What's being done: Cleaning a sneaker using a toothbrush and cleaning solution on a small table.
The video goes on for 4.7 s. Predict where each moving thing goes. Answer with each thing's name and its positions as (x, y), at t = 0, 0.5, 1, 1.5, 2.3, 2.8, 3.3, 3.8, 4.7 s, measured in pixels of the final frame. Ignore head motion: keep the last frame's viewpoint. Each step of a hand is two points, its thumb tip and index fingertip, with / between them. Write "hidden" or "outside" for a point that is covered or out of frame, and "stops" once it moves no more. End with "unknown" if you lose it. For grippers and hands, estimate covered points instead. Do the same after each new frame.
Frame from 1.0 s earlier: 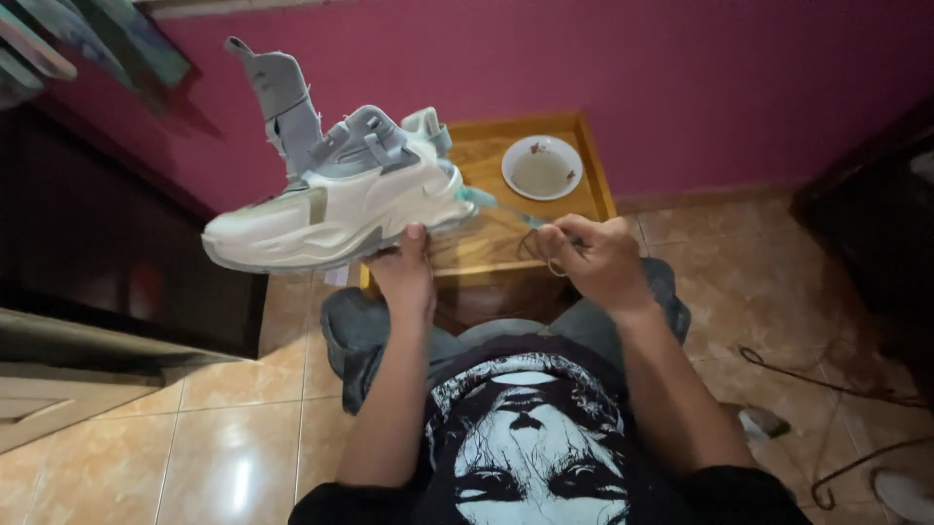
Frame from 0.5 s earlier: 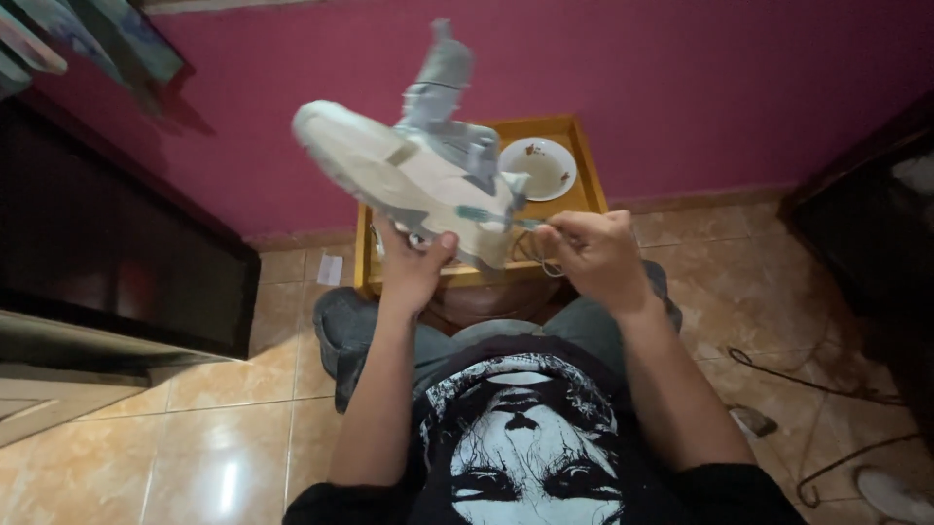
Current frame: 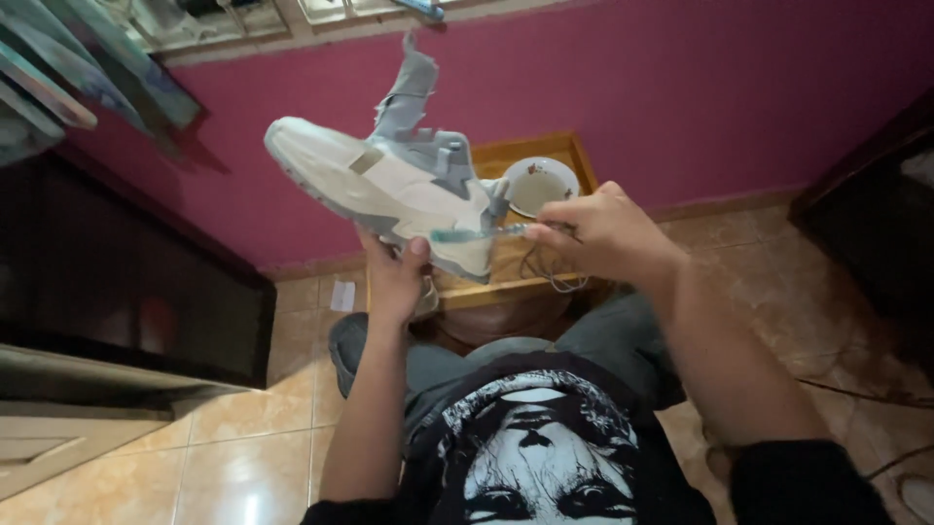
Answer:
white and gray sneaker: (397, 194) (397, 191) (407, 205) (425, 220) (433, 232) (423, 231) (412, 226) (428, 232) (429, 234)
teal toothbrush: (496, 232) (482, 210) (429, 161) (454, 254) (447, 163) (441, 235) (431, 260) (457, 189) (432, 278)
left hand: (431, 223)/(359, 200) (409, 229)/(367, 199) (376, 243)/(385, 206) (389, 255)/(402, 223) (381, 261)/(415, 227) (375, 257)/(414, 231) (363, 258)/(409, 211) (379, 248)/(418, 229) (391, 258)/(427, 230)
right hand: (531, 233)/(543, 233) (520, 198)/(530, 189) (464, 145)/(500, 125) (481, 235)/(485, 203) (466, 143)/(488, 112) (463, 221)/(483, 192) (453, 240)/(479, 208) (469, 176)/(492, 139) (449, 283)/(457, 244)

